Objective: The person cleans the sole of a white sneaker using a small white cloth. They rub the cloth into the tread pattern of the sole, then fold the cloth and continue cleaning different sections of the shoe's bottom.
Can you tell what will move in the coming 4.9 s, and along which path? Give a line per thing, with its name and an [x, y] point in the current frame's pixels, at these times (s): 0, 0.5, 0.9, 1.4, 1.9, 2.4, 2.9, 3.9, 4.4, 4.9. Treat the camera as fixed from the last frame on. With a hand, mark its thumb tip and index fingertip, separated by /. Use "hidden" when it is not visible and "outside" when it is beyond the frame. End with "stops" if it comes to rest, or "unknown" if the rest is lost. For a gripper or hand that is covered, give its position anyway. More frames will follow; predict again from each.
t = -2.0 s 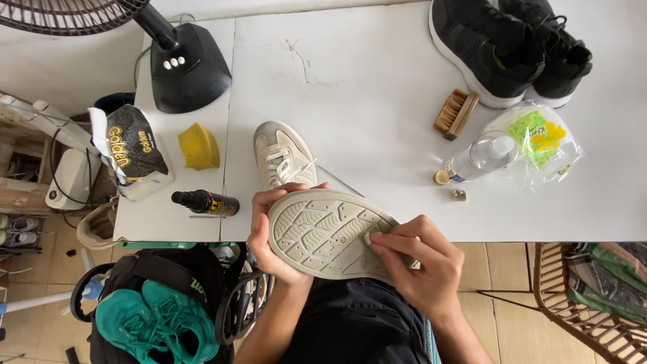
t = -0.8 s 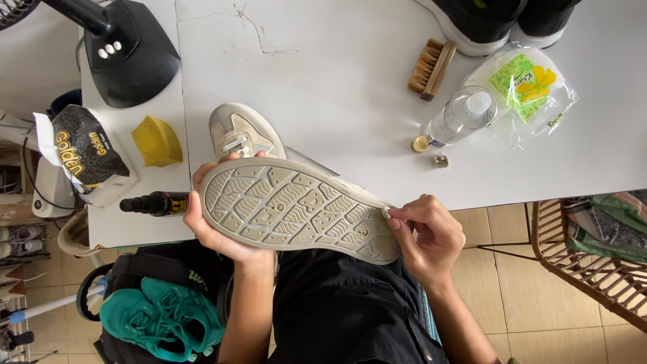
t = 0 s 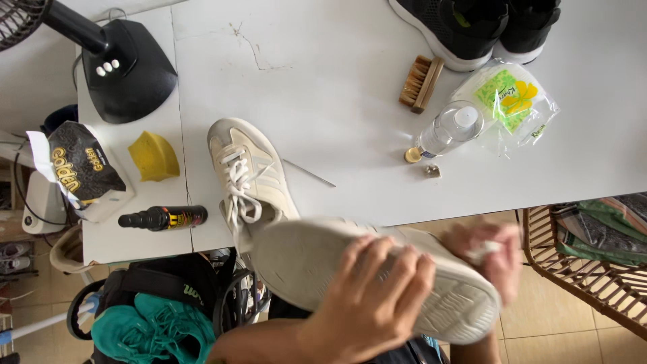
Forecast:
white sneaker: [369, 278] [333, 283] [314, 298] [308, 282] [312, 271] [319, 271] [314, 270] [312, 270] [324, 268] [331, 260]
small white cloth: [487, 248] [357, 250] [345, 244] [329, 240] [334, 214] [346, 220] [328, 219] [326, 239] [335, 246] [337, 245]
thin metal stick: [309, 173] [309, 173] [309, 173] [309, 173] [346, 171] [342, 212] [337, 230] hidden hidden hidden
left hand: [430, 278]/[422, 257] [363, 260]/[293, 226] [313, 255]/[302, 228] [326, 240]/[326, 229] [332, 215]/[334, 205] [338, 228]/[331, 219] [328, 236]/[324, 221] [330, 252]/[324, 243] [333, 205]/[342, 199] [319, 199]/[345, 186]
right hand: [488, 252]/[492, 251] [366, 247]/[365, 247] [351, 240]/[346, 243] [340, 177]/[338, 173] [354, 189]/[354, 166] [349, 230]/[353, 220] [333, 253]/[332, 226] [344, 244]/[328, 247] [375, 247]/[342, 248] [356, 248]/[350, 243]

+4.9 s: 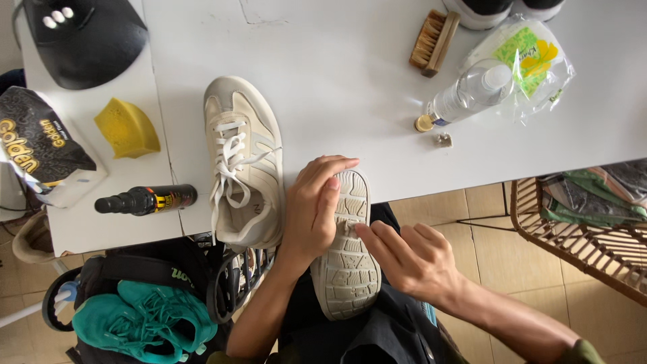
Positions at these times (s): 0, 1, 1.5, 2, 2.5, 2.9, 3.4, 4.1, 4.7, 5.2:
white sneaker: [346, 246] [353, 242] [355, 244] [353, 240] [354, 240] [354, 239] [352, 241] [353, 231] [348, 234] [352, 238]
small white cloth: [348, 227] [360, 221] [363, 223] [361, 224] [367, 227] [366, 226] [355, 229] [363, 218] [366, 222] [377, 209]
left hand: [332, 180]/[356, 163] [348, 172]/[364, 167] [357, 177]/[373, 175] [346, 173]/[364, 176] [346, 172]/[364, 174] [349, 173]/[364, 174] [345, 177]/[360, 178] [347, 169]/[362, 174] [345, 170]/[360, 174] [380, 218]/[381, 201]
right hand: [369, 230]/[361, 225] [391, 223]/[373, 220] [402, 239]/[390, 249] [371, 225]/[367, 243] [376, 232]/[369, 247] [381, 234]/[376, 241] [397, 234]/[383, 246] [402, 228]/[375, 220] [413, 229]/[371, 224] [382, 213]/[373, 219]

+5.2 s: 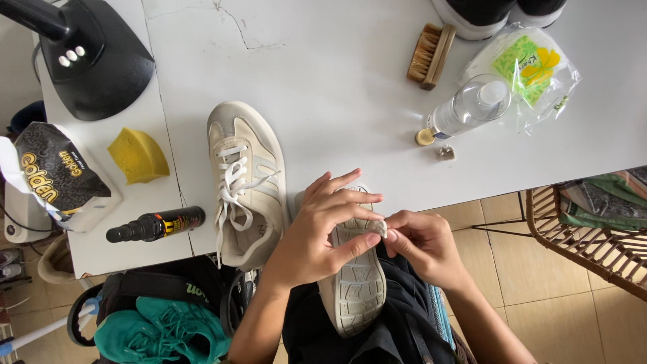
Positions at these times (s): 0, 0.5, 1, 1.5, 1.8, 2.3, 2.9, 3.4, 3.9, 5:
white sneaker: [354, 261] [354, 263] [354, 263] [350, 264] [341, 273] [329, 291] [331, 298] [311, 271] [303, 249] [311, 240]
small white cloth: [379, 229] [372, 215] [369, 208] [345, 230] [339, 228] [330, 223] [383, 226] [348, 281] hidden hidden
thin metal stick: hidden [384, 191] [377, 176] stops
left hand: [381, 240]/[381, 222] [375, 228]/[363, 213] [367, 216]/[364, 194] [301, 182]/[357, 187] [286, 208]/[349, 201] [278, 249]/[350, 226] [297, 360]/[354, 255] [303, 347]/[263, 237] [316, 303]/[285, 227] [310, 313]/[267, 207]
right hand: [385, 231]/[376, 238] [388, 199]/[382, 194] [360, 213]/[363, 202] [348, 236]/[342, 242] [325, 251]/[316, 254] [341, 222]/[337, 223] [393, 224]/[388, 222] [356, 279]/[353, 276] [298, 310]/[267, 310] [317, 289]/[312, 290]

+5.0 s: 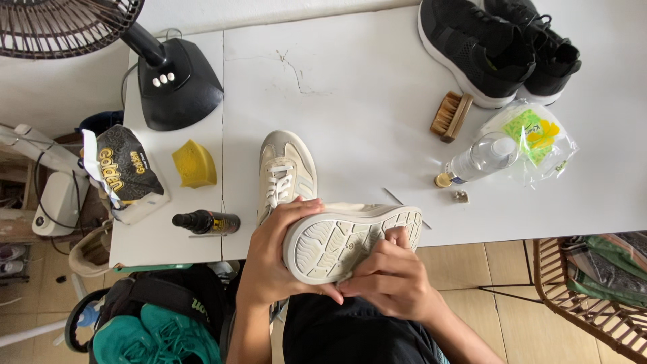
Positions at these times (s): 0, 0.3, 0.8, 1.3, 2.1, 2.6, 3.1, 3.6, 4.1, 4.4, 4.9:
white sneaker: [349, 241] [347, 239] [351, 239] [352, 238] [353, 234] [350, 231] [351, 233] [351, 232] [357, 254] [362, 255] [369, 235]
small white cloth: hidden hidden [369, 278] [390, 266] [371, 272] [365, 259] [377, 263] [368, 260] [405, 259] [382, 241] hidden
left hand: [340, 306]/[317, 208] [340, 298]/[309, 206] [343, 295]/[309, 206] [341, 287]/[305, 202] [345, 279]/[305, 199] [345, 276]/[304, 197] [345, 280]/[305, 200] [345, 275]/[304, 199] [362, 308]/[313, 232] [387, 316]/[330, 285] [357, 280]/[362, 259]
right hand: [348, 287]/[343, 287] [358, 259]/[364, 268] [374, 291]/[366, 292] [396, 269]/[392, 273] [376, 271]/[371, 273] [367, 260]/[363, 262] [379, 264]/[377, 266] [367, 263]/[365, 264] [408, 262]/[405, 261] [383, 245]/[382, 246] [366, 244]/[365, 241]

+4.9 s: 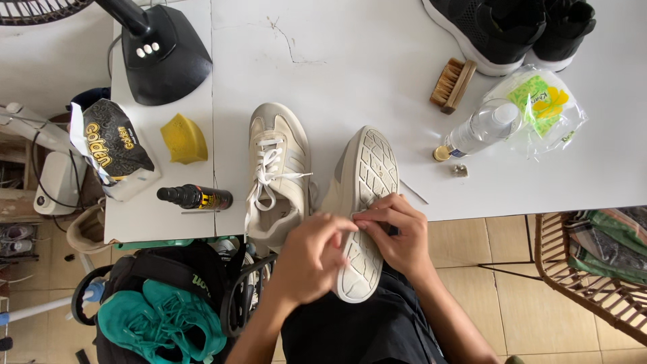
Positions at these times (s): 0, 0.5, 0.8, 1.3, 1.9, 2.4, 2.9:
white sneaker: [361, 210] [356, 234] [349, 245] [352, 247] [350, 242] [357, 246] [359, 244]
small white cloth: hidden hidden hidden [374, 208] [376, 192] [377, 179] [387, 203]
left hand: [348, 255]/[353, 234] [368, 172]/[371, 142] [322, 187]/[330, 157] [334, 180]/[344, 161] [330, 181]/[338, 158] [344, 183]/[356, 160] [336, 172]/[354, 160]
right hand: [358, 219]/[357, 216] [364, 205]/[359, 206] [341, 250]/[345, 258] [374, 210]/[376, 209] [376, 254]/[372, 260] [371, 181]/[374, 182] [387, 206]/[385, 205]

